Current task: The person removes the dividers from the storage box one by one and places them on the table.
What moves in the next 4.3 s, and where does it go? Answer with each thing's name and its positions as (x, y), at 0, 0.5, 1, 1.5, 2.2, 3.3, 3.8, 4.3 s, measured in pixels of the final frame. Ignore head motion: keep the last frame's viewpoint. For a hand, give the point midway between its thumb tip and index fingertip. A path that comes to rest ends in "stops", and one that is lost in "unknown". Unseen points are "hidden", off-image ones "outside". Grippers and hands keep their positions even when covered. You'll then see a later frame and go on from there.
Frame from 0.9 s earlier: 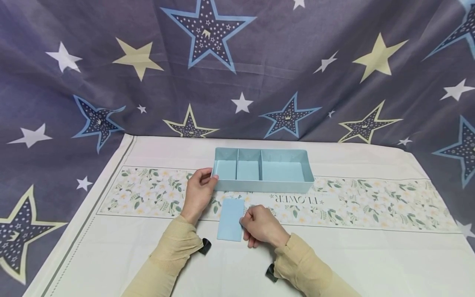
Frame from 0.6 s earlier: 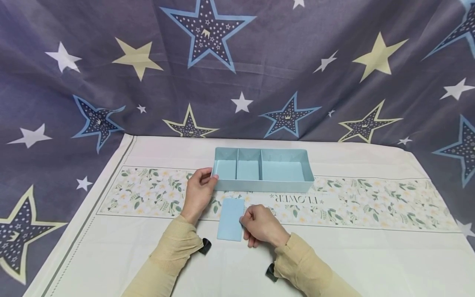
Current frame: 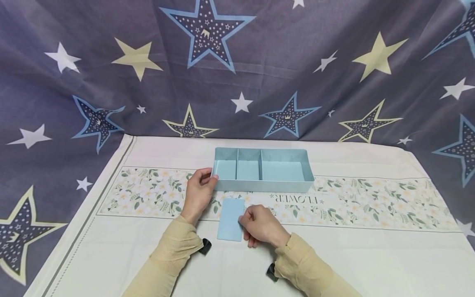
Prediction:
right hand: (236, 222) (233, 222) (239, 209) (247, 192) (250, 174) (259, 165) (258, 167) (256, 169)

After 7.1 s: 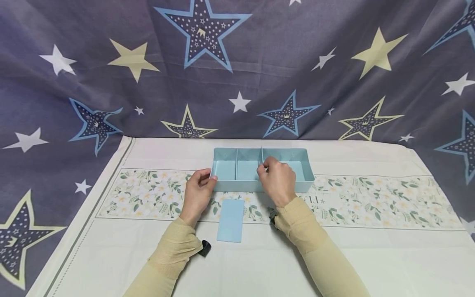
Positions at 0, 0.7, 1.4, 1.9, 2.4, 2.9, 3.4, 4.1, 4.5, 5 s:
light blue plastic divider: (262, 162) (262, 159) (263, 159) (267, 158) (264, 157) (263, 157) (257, 171) (259, 191) (262, 204) (263, 212)
right hand: (257, 166) (258, 164) (263, 162) (267, 164) (266, 161) (265, 162) (260, 173) (263, 194) (266, 203) (265, 213)

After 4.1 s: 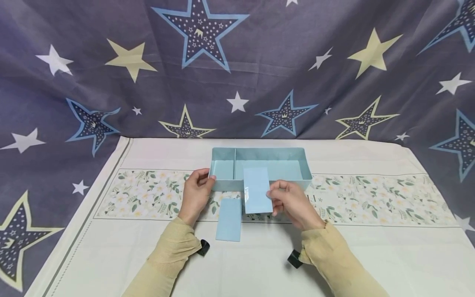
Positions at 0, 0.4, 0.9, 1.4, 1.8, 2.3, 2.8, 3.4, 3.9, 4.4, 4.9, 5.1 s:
light blue plastic divider: (258, 191) (260, 203) (262, 211) (261, 216) stops
right hand: (262, 193) (264, 202) (264, 212) (263, 217) (262, 219) (264, 220) (266, 219) stops

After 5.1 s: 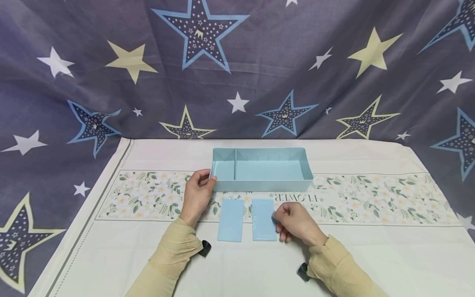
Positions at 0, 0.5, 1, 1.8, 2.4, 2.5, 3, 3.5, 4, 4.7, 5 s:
right hand: (269, 217) (269, 213) (270, 207) (262, 197) (256, 186) (255, 184) (249, 179) (246, 173) (244, 170) (236, 167) (232, 166)

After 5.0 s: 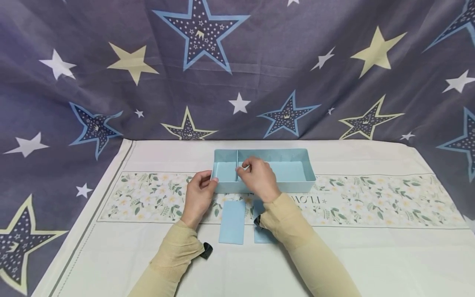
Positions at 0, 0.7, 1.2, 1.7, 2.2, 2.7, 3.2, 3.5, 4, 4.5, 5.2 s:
right hand: (234, 167) (229, 166) (230, 167) (231, 167) (231, 167) (232, 165) (234, 164) (235, 162) (237, 159) (240, 160) (242, 158)

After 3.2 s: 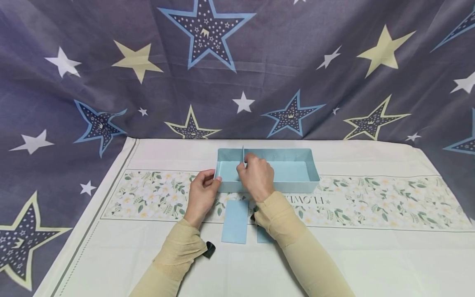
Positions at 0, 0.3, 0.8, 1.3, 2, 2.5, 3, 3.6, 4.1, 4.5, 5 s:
light blue plastic divider: (243, 161) (243, 160) (242, 160) (244, 158) (246, 158) (247, 164) (251, 172) (261, 179) (271, 186) (277, 191) (286, 198)
right hand: (237, 163) (238, 162) (241, 158) (244, 159) (246, 158) (248, 164) (252, 173) (263, 179) (273, 187) (280, 192) (289, 200)

